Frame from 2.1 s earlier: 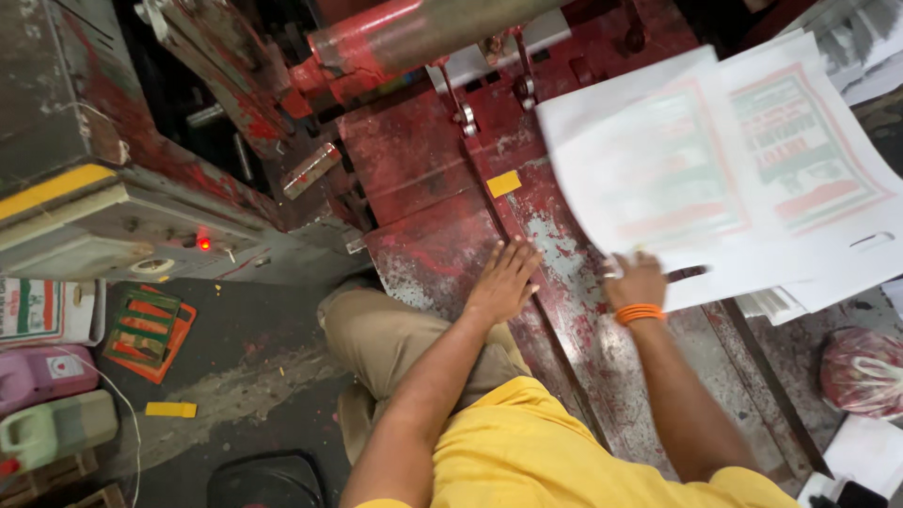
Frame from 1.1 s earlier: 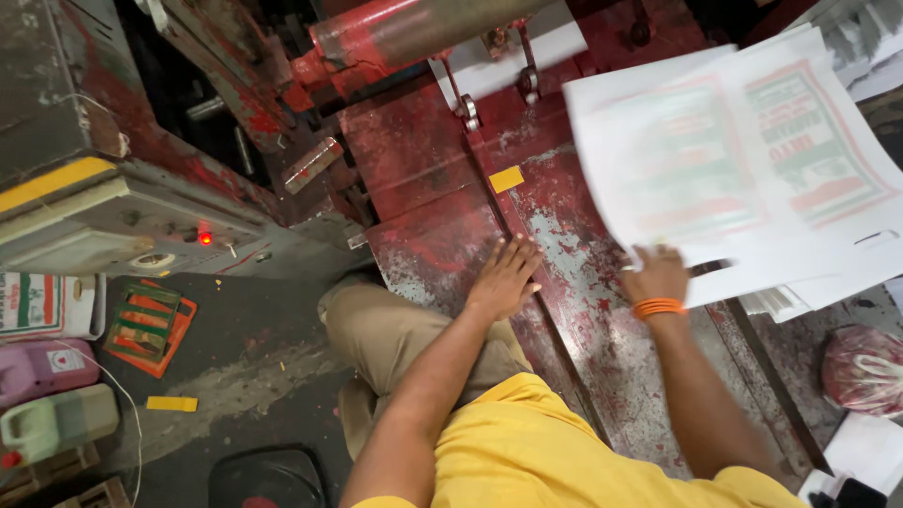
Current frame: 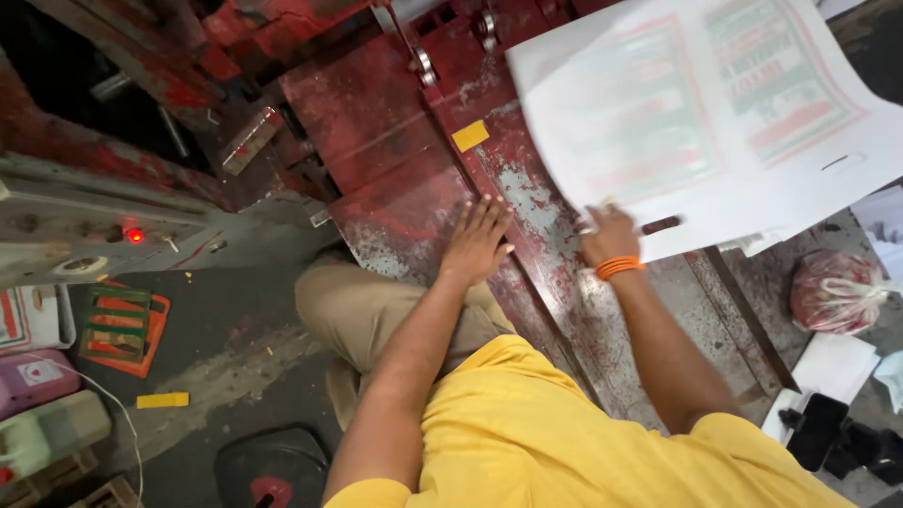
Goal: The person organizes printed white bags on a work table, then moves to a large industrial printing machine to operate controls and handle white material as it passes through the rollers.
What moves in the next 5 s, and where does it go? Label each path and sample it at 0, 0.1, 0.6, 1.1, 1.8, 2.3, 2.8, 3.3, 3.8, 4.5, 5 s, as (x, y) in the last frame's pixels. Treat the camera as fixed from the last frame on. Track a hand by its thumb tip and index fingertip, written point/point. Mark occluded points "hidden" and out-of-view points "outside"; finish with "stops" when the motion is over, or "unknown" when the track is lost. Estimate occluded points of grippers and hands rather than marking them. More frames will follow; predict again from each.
white printed bag: (621, 124) (596, 146) (525, 108) hidden hidden hidden hidden hidden hidden hidden hidden
white printed bag: (783, 92) (783, 92) (783, 92) (606, 125) (500, 69) hidden hidden hidden hidden hidden hidden
white printed bag: hidden hidden hidden (769, 87) (746, 92) (548, 132) (509, 73) hidden hidden hidden hidden
white printed bag: hidden hidden hidden hidden hidden (747, 93) (742, 87) (556, 140) (520, 104) hidden hidden
white printed bag: hidden hidden hidden hidden hidden hidden hidden (744, 93) (744, 93) (535, 125) (490, 46)
left hand: (511, 245)/(509, 207) (510, 242)/(508, 202) (491, 249)/(501, 215) (487, 245)/(508, 201) (482, 252)/(502, 215) (487, 246)/(506, 199) (482, 261)/(503, 214) (484, 247)/(504, 199) (482, 252)/(507, 203) (491, 236)/(512, 192) (490, 243)/(508, 210)
right hand: (584, 229)/(590, 206) (552, 248)/(553, 228) (580, 184)/(605, 146) (576, 230)/(574, 211) (670, 197)/(719, 153) (524, 254)/(523, 231) (659, 188)/(714, 140) (530, 252)/(536, 226) (618, 178)/(651, 143) (517, 241)/(516, 208) (666, 206)/(708, 160)

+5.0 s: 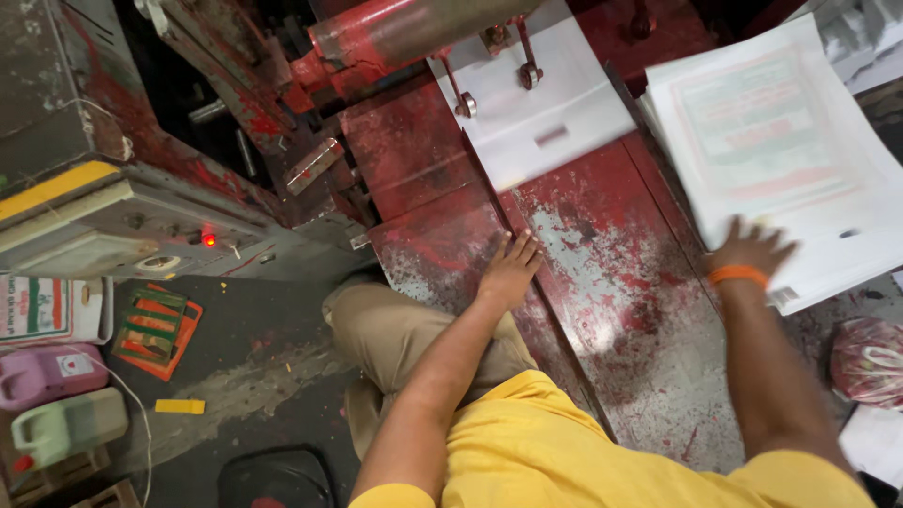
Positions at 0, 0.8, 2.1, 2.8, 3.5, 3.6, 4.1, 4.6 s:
white printed bag: (773, 155) (565, 153) hidden hidden hidden hidden hidden hidden
white printed bag: hidden hidden (770, 151) (565, 160) hidden hidden hidden hidden
white printed bag: hidden hidden hidden (773, 158) (607, 187) (579, 175) (543, 119) hidden
white printed bag: hidden hidden hidden hidden (776, 151) (776, 151) (773, 151) (586, 179)
left hand: (519, 277)/(539, 247) (509, 266)/(534, 232) (512, 266)/(529, 239) (503, 267)/(531, 230) (503, 268)/(534, 227) (503, 270)/(534, 227) (503, 250)/(510, 218) (149, 259)/(175, 256)
right hand: (696, 257)/(740, 216) (600, 235)/(617, 206) (690, 251)/(729, 215) (555, 255)/(559, 224) (565, 284)/(566, 264) (550, 286)/(549, 260) (687, 241)/(742, 199) (557, 283)/(558, 259)

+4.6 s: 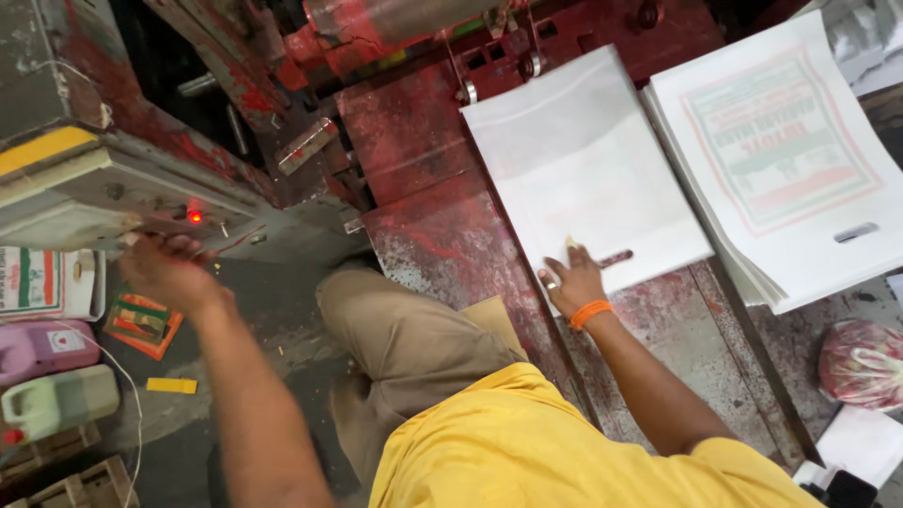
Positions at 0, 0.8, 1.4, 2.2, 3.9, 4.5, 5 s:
white printed bag: (586, 172) (450, 24) hidden hidden hidden hidden hidden
left hand: (136, 235)/(163, 234) (214, 240)/(223, 239) (21, 156)/(29, 167) outside outside outside outside
right hand: (552, 277)/(554, 253) (454, 179)/(465, 161) outside outside unknown

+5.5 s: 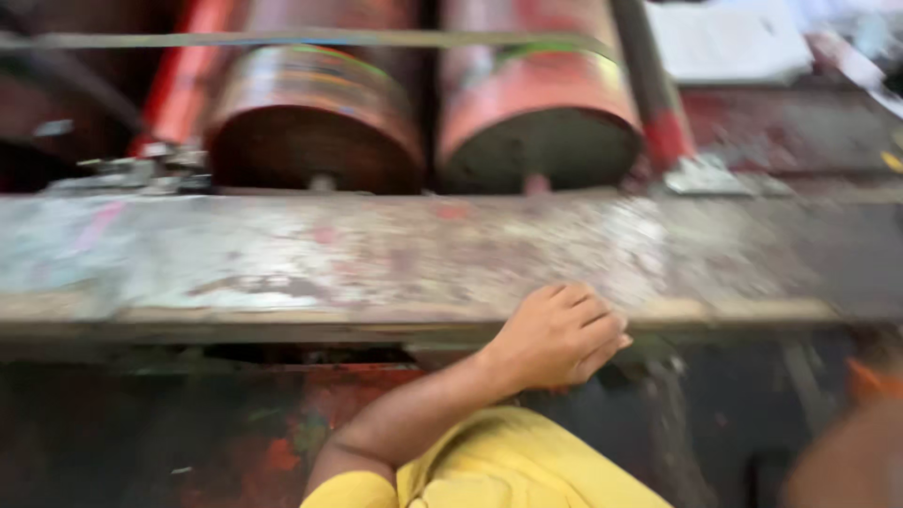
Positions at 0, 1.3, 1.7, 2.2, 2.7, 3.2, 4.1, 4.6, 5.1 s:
left hand: (623, 338)/(615, 326) outside (896, 333)/(883, 319) (877, 342)/(861, 326) (773, 408)/(749, 386) outside/(496, 482) outside outside outside
right hand: (873, 309)/(866, 304) (781, 309)/(772, 295) (799, 299)/(789, 287) (748, 259)/(738, 260) (761, 236)/(750, 236) (665, 284)/(674, 278) outside outside outside

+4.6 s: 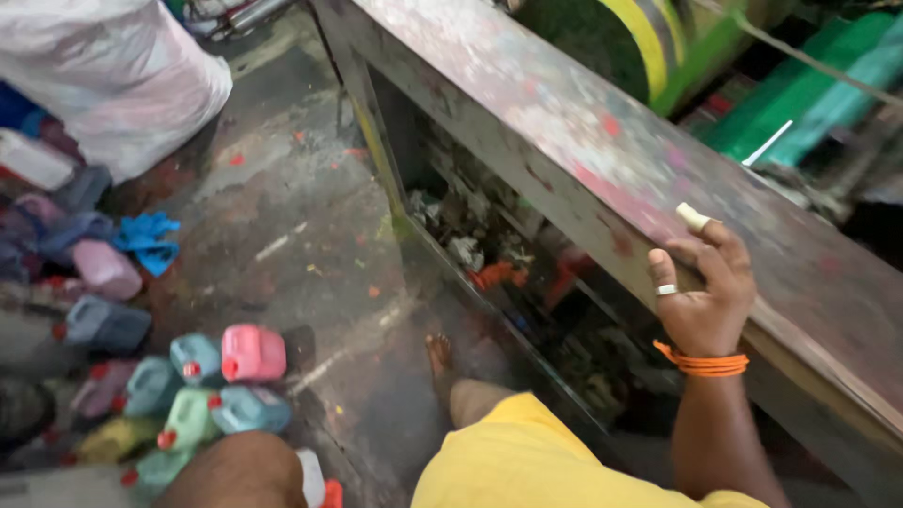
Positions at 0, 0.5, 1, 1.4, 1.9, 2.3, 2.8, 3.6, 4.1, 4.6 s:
white bags with red and green print: hidden (486, 20) (486, 20) (486, 20) (486, 20) (486, 20) (487, 32) outside outside outside
left hand: (422, 316)/(411, 267) (315, 186)/(313, 170) (259, 72)/(264, 59) (305, 12)/(317, 11) outside outside outside outside outside outside
right hand: (653, 257)/(673, 247) (370, 47)/(375, 32) outside outside (388, 37)/(400, 36) (422, 52)/(430, 60) (455, 70)/(446, 72) (382, 7)/(377, 9) outside outside/(377, 1)

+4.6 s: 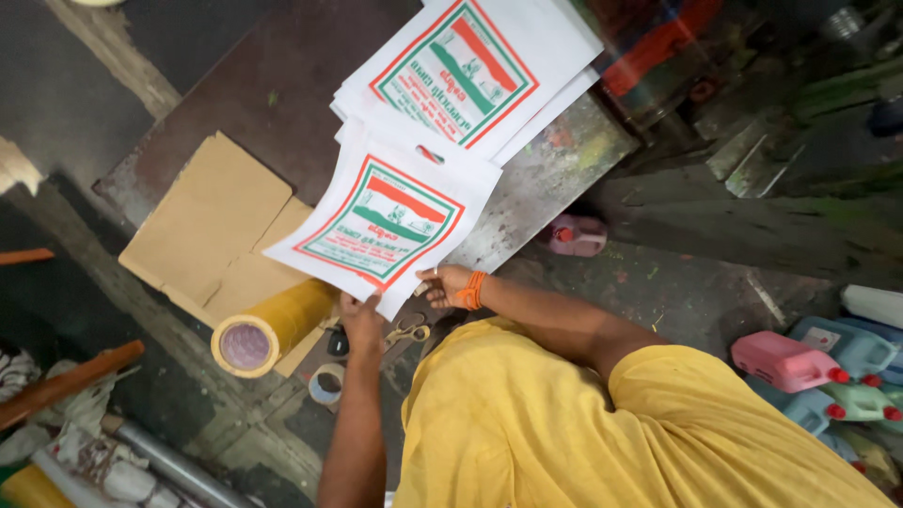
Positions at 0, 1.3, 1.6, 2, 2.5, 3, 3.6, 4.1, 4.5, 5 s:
white bags with red and green print: (384, 223) (403, 213) (395, 230) (406, 252) (376, 287) (379, 257) (376, 178) (397, 148) (389, 157) (380, 212)
white bag with red and green print: hidden hidden hidden hidden hidden hidden (457, 90) (454, 88) (384, 111) (382, 168)
right hand: (418, 273)/(417, 282) (478, 212)/(471, 220) (492, 196)/(491, 207) (519, 212)/(526, 217) (491, 197)/(485, 170) (454, 301)/(426, 284) (571, 99)/(571, 99) (558, 69)/(562, 76) (461, 208)/(446, 200) (453, 244)/(436, 216)

